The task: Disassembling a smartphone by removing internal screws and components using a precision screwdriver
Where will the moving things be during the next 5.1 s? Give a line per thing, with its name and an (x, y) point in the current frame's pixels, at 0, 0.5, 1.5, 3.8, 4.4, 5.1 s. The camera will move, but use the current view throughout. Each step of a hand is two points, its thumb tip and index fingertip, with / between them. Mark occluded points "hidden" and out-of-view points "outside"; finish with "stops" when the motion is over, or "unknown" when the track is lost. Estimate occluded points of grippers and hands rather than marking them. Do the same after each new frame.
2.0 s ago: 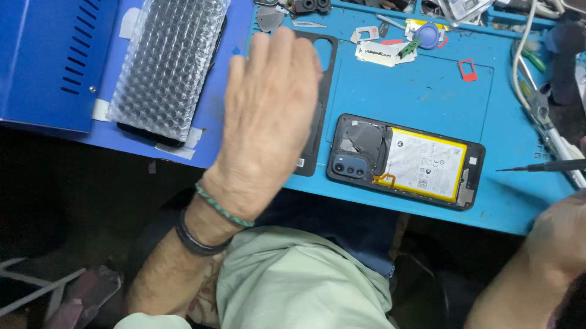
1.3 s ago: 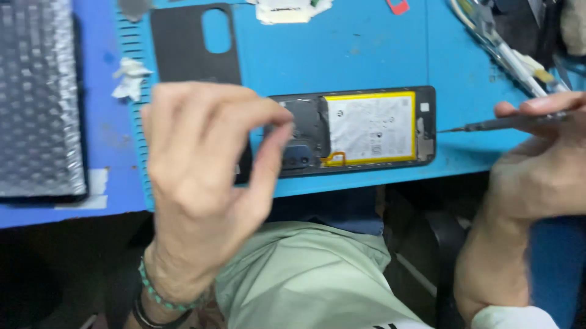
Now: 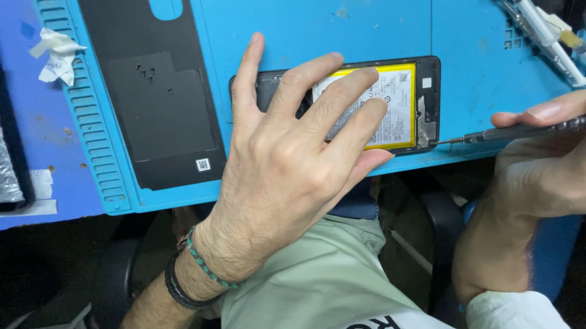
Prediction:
black precision screwdriver: (520, 132) (541, 166) (534, 154) hidden (514, 120) (505, 132)
left hand: (391, 145)/(371, 104) (499, 161)/(539, 141) (499, 163)/(504, 148) (106, 39)/(123, 28) (250, 130)/(258, 127) (348, 143)/(345, 151)
right hand: outside/(538, 117) outside/(542, 132) outside/(550, 116) unknown

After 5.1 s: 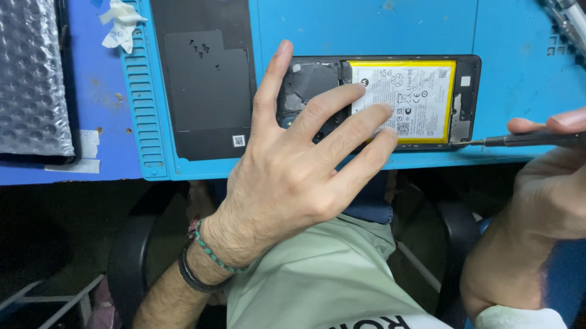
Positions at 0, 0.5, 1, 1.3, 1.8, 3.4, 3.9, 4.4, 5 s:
black precision screwdriver: (536, 139) (539, 146) (543, 156) (559, 146) (544, 148) hidden hidden (551, 120) (435, 128)
left hand: (384, 126)/(379, 134) (486, 152)/(498, 132) (537, 189)/(549, 141) (538, 159)/(527, 143) (469, 101)/(448, 147) (491, 115)/(464, 125) (161, 6)/outside (175, 27)/(191, 37) (254, 106)/(265, 127)

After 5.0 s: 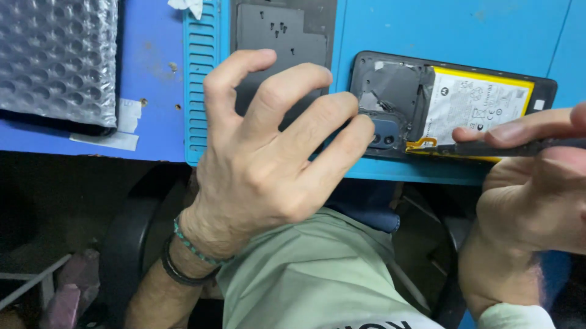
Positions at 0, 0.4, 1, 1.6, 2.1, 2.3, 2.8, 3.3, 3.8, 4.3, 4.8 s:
black precision screwdriver: (504, 149) (490, 156) (509, 163) (520, 155) (505, 148) (497, 149) (501, 153) (528, 163) (512, 159) (552, 102) (545, 105)
left hand: (353, 102)/(352, 126) (337, 101)/(341, 125) (437, 169)/(467, 147) (467, 180)/(483, 155) (391, 136)/(404, 131) (394, 112)/(398, 131) (410, 108)/(397, 138) (415, 122)/(405, 139) (413, 119)/(401, 141) (415, 121)/(398, 140) (397, 131)/(389, 158)
right hand: (574, 149)/(559, 108) (559, 171)/(501, 153) outside/(540, 96) (551, 145)/(562, 113) (559, 154)/(580, 101) (563, 136)/(584, 106) (530, 165)/outside (566, 166)/outside (530, 152)/outside outside outside/(581, 81)

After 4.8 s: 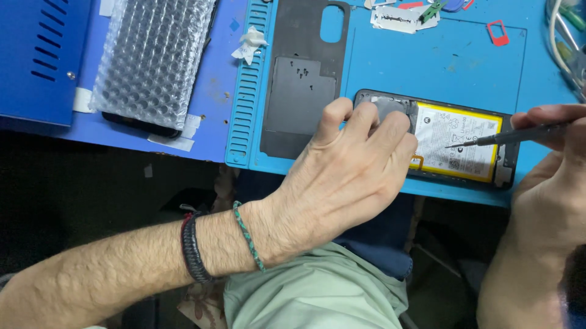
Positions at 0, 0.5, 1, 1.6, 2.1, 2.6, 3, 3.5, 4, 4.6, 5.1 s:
black precision screwdriver: (522, 135) (504, 153) (478, 155) (478, 161) (468, 167) (478, 162) (513, 151) (510, 138) (506, 123) (477, 101) (462, 110)
left hand: (386, 138)/(382, 161) (388, 143)/(390, 134) (386, 173)/(386, 143) (389, 169)/(379, 154) (379, 164)/(380, 160) (376, 166)/(381, 159) (385, 147)/(379, 146) (296, 59)/(286, 59) (332, 93)/(324, 65) (387, 157)/(378, 81) (477, 130)/(455, 87)
right hand: (585, 121)/(549, 117) (574, 142)/(524, 140) (523, 159)/(490, 156) (515, 166)/(510, 116) (514, 182)/(527, 163) (517, 166)/(518, 109) outside/(544, 133) unknown

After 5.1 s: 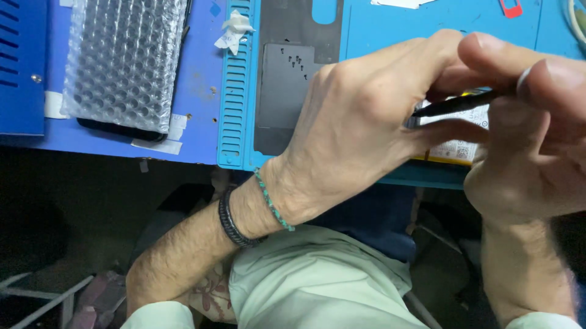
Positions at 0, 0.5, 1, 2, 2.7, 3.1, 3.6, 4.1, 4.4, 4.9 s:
black precision screwdriver: (472, 101) (464, 102) (491, 81) (477, 91) (489, 93) (480, 95) (580, 114) (565, 116) (533, 115) (527, 70)
left hand: (489, 123)/(464, 77) (497, 133)/(432, 89) (393, 92)/(393, 109) (401, 121)/(400, 113) (403, 115)/(397, 118) (398, 111)/(395, 122) (411, 92)/(402, 122) (365, 43)/(382, 46) (286, 46)/(276, 64) (335, 75)/(317, 76)
right hand: (524, 101)/(547, 75) (499, 84)/(530, 35) (560, 68)/(553, 18) (516, 81)/(506, 34) (507, 102)/(527, 36) (483, 82)/(559, 13) outside outside outside outside/(578, 18)

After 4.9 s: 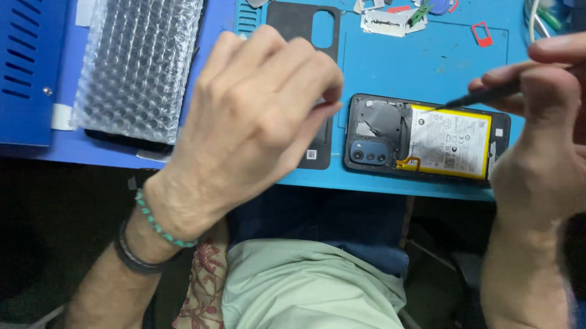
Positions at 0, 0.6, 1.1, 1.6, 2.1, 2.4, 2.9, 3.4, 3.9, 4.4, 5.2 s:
black precision screwdriver: (499, 91) (462, 69) (467, 70) (459, 83) (469, 65) (474, 73) (466, 79) (482, 60) (531, 118) (519, 129) (485, 77)
left hand: (336, 93)/(321, 94) (385, 100)/(396, 68) (470, 119)/(430, 65) (459, 123)/(426, 73) (396, 109)/(391, 98) (403, 102)/(395, 102) (407, 105)/(397, 103) (377, 85)/(393, 96) (413, 77)/(403, 108) (354, 74)/(382, 75) (312, 67)/(296, 61)
right hand: (555, 67)/(537, 50) (482, 69)/(533, 9) (520, 56)/(531, 14) (472, 50)/(510, 30) (522, 44)/outside (523, 42)/(533, 7) (485, 47)/(524, 17) (508, 56)/outside outside/(561, 95) (581, 116)/(553, 98) (526, 47)/(513, 19)

